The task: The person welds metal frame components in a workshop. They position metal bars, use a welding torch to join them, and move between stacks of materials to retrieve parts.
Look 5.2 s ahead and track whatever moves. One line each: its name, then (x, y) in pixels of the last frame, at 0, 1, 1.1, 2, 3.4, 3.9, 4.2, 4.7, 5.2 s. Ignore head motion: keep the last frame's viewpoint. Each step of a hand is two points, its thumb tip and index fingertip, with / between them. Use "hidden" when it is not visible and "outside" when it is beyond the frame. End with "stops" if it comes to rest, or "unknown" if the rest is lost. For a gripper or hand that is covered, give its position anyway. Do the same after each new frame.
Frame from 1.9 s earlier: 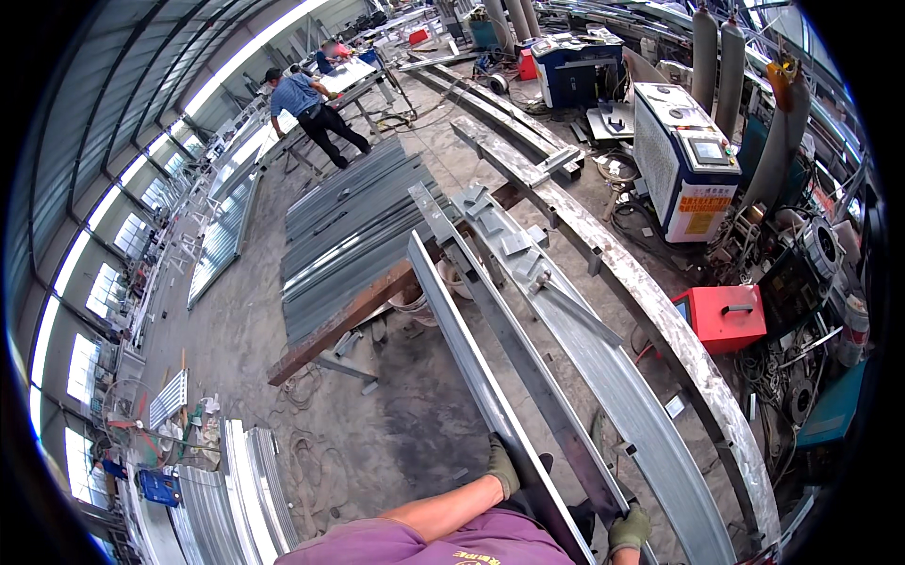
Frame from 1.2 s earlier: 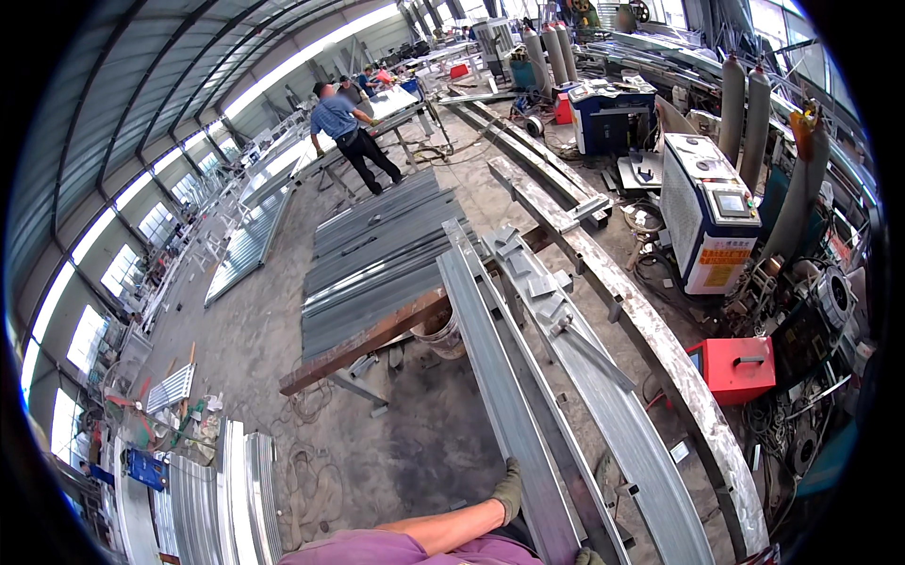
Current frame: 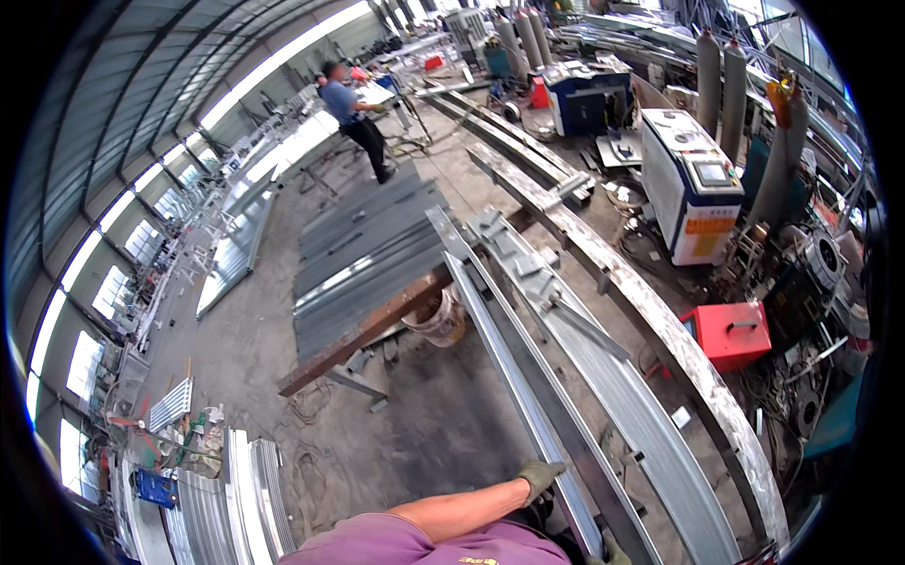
long galvanized steel channel: (561, 483) (591, 485) (591, 487) (626, 530) outside outside outside outside outside
left hand: (568, 463)/(554, 477) (574, 449)/(565, 461) (565, 439)/(556, 450) (618, 519)/(640, 499) outside outside outside outside outside
right hand: (586, 555)/(606, 530) (604, 540)/(606, 533) (599, 536)/(601, 529) (618, 558)/(619, 555) outside unknown

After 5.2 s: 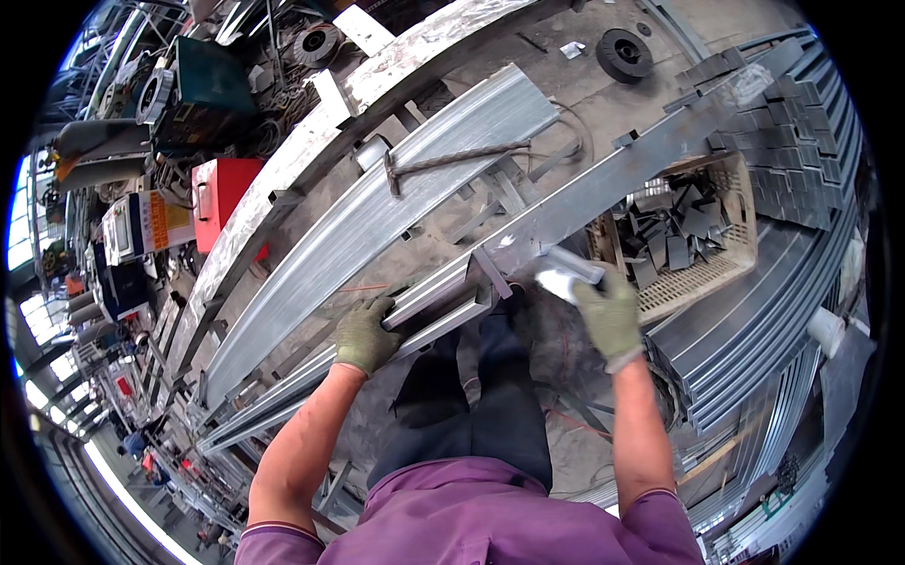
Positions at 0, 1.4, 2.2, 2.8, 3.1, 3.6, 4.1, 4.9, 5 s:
long galvanized steel channel: (300, 387) (302, 383) (315, 387) (310, 382) (311, 389) (319, 370) (315, 365) (321, 365) (327, 363)
small metal end cap: (568, 274) (487, 275) (490, 277) (483, 276) stops
left hand: (398, 328)/(392, 302) (401, 330)/(399, 309) (460, 329)/(451, 304) (455, 323)/(446, 301) (445, 312)/(437, 280) (449, 292)/(443, 265) (453, 294)/(448, 263) stops
right hand: (579, 283)/(584, 268) (480, 281)/(499, 273) (496, 280)/(497, 272) (470, 288)/(495, 269) (469, 286)/(490, 272) (470, 289)/(490, 278) (471, 293)/(490, 275) (496, 308)/(502, 279) (499, 311)/(503, 286)

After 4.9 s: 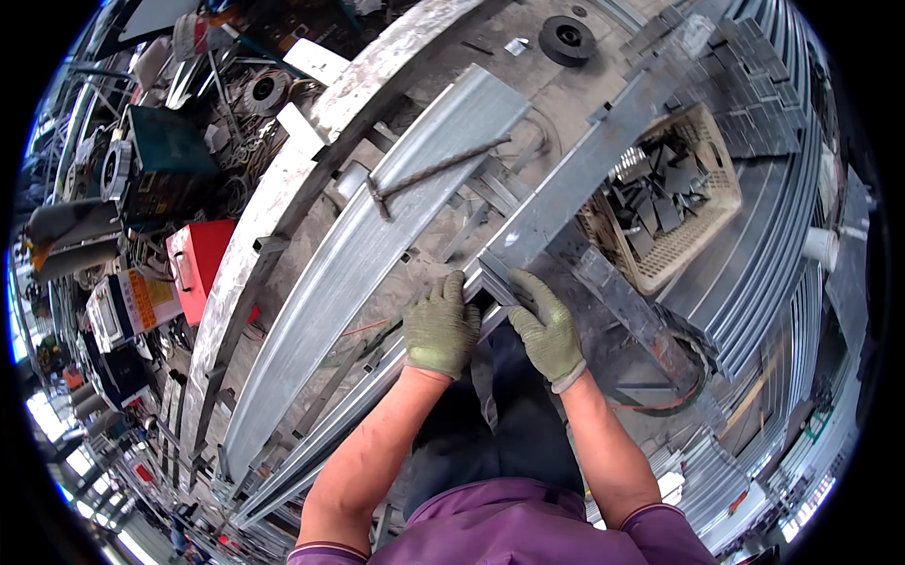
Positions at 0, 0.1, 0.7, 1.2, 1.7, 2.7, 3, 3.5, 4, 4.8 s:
long galvanized steel channel: (346, 412) (352, 409) (369, 412) (368, 417) (359, 422) (343, 426) (340, 434) (342, 425) stops
left hand: (469, 307)/(458, 275) (466, 307)/(456, 273) (485, 343)/(470, 313) (480, 336)/(467, 312) (488, 334)/(476, 310) (466, 315)/(446, 282) (475, 310)/(452, 275) (469, 306)/(452, 271) (469, 309)/(454, 274) (484, 320)/(481, 294)
right hand: (516, 309)/(515, 279) (519, 312)/(517, 286) (517, 307)/(514, 290) (516, 309)/(510, 294) (521, 310)/(518, 289) (495, 296)/(508, 288) (497, 293)/(511, 283) (493, 300)/(511, 277) (496, 320)/(516, 278) (497, 320)/(507, 281)

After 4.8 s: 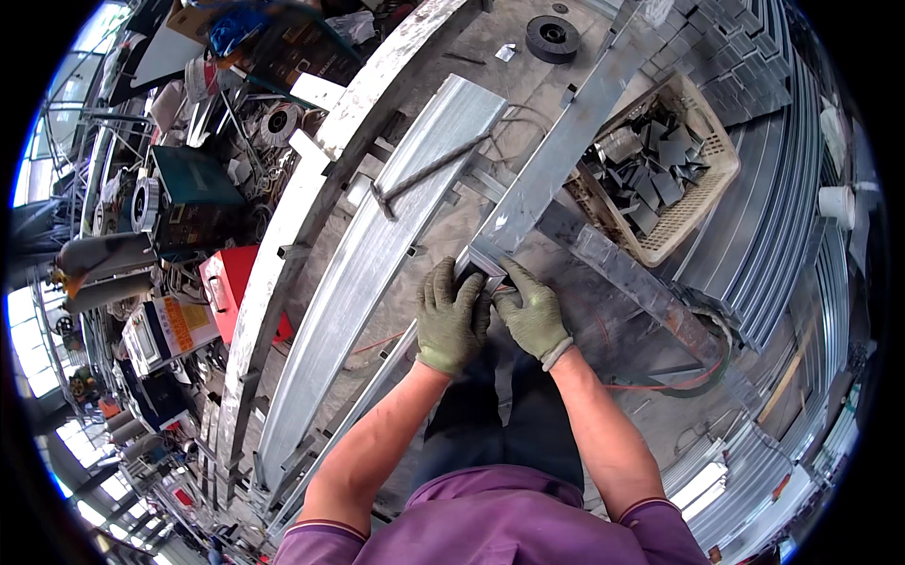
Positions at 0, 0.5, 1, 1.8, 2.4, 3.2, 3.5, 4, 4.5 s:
long galvanized steel channel: (361, 403) (386, 381) (393, 416) (387, 384) (383, 374) (386, 374) (386, 374) (387, 386) (387, 386)
small metal end cap: (485, 264) (474, 266) (469, 262) (473, 248) (475, 250) (481, 254) (482, 254) (493, 258) (498, 258)
left hand: (483, 299)/(475, 273) (475, 307)/(476, 267) (473, 300)/(471, 262) (462, 317)/(446, 303) (464, 316)/(451, 307) (466, 317)/(452, 309) (467, 317)/(453, 308) (492, 319)/(483, 268) (495, 313)/(495, 264)
right hand: (497, 299)/(504, 262) (512, 298)/(511, 270) (496, 300)/(497, 265) (508, 276)/(495, 256) (513, 279)/(500, 258) (511, 280)/(501, 259) (512, 285)/(502, 259) (524, 283)/(514, 262) (530, 284)/(518, 264)

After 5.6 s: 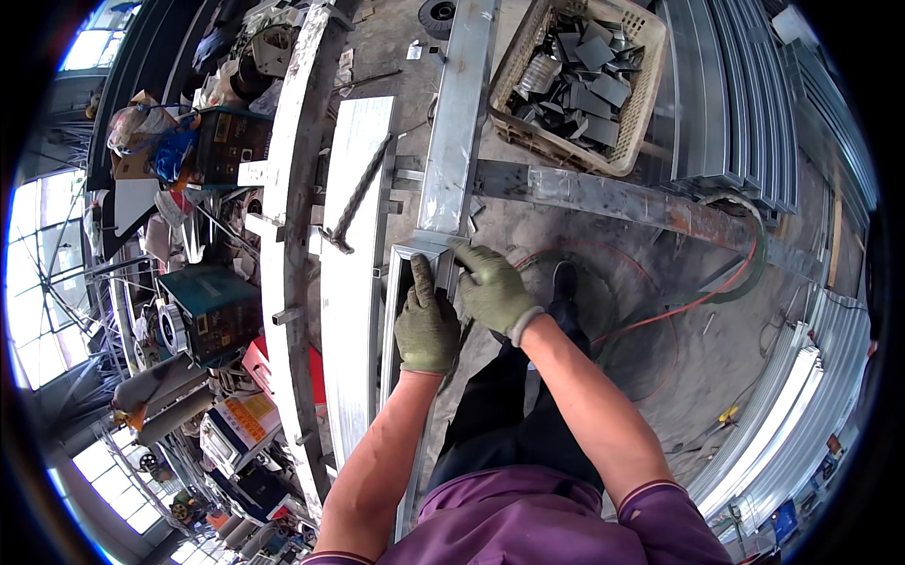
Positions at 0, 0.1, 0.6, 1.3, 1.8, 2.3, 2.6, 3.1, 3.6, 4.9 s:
small metal end cap: (423, 250) (423, 249) (419, 249) (407, 265) (413, 260) (418, 262) (415, 264) (414, 264) (422, 258) (444, 234)
silver laser welding gun with hose: hidden hidden (717, 193) (695, 199) (698, 194) (673, 184) (665, 171) (688, 152) (817, 83) (741, 449)
left hand: (440, 296)/(412, 255) (440, 296)/(412, 255) (435, 294)/(410, 255) (422, 312)/(398, 279) (439, 310)/(405, 272) (437, 310)/(404, 272) (434, 309)/(405, 274) (431, 310)/(402, 275) (440, 316)/(405, 269) (465, 288)/(441, 241)
right hand: (467, 274)/(457, 244) (462, 275)/(451, 245) (618, 243)/(613, 227) (741, 223)/(747, 224) (743, 243)/(747, 230) (703, 231)/(703, 238) (689, 227)/(698, 233) (710, 167)/(709, 169) (806, 337)/(789, 318) (667, 356)/(694, 323)

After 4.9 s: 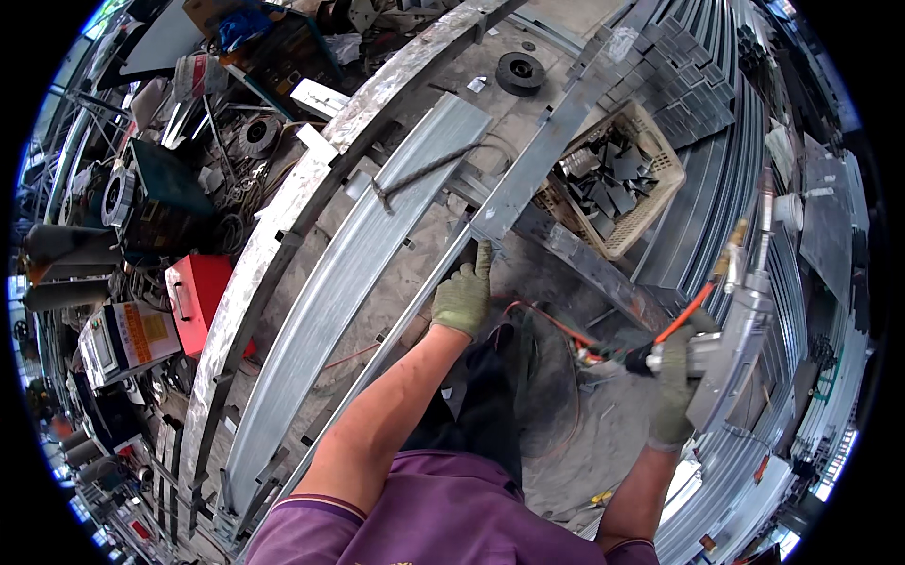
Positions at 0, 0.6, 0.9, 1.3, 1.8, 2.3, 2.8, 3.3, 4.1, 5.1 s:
silver laser welding gun with hose: (733, 346) (541, 293) (535, 291) (534, 290) (534, 289) (535, 289) (536, 288) (538, 289) (540, 291) (553, 311)
left hand: (478, 289)/(478, 243) (488, 293)/(484, 247) (488, 297)/(484, 256) (488, 295)/(484, 263) (490, 302)/(483, 268) (493, 308)/(483, 266) (490, 301)/(483, 264) (487, 293)/(484, 260) (487, 293)/(484, 261) (487, 292)/(484, 251)
right hand: (676, 335)/(689, 323) (514, 337)/(522, 327) (513, 333)/(519, 325) (512, 333)/(518, 320) (513, 332)/(519, 320) (514, 332)/(519, 318) (516, 329)/(522, 308) (518, 330)/(523, 305) (519, 332)/(527, 321) (527, 352)/(535, 335)

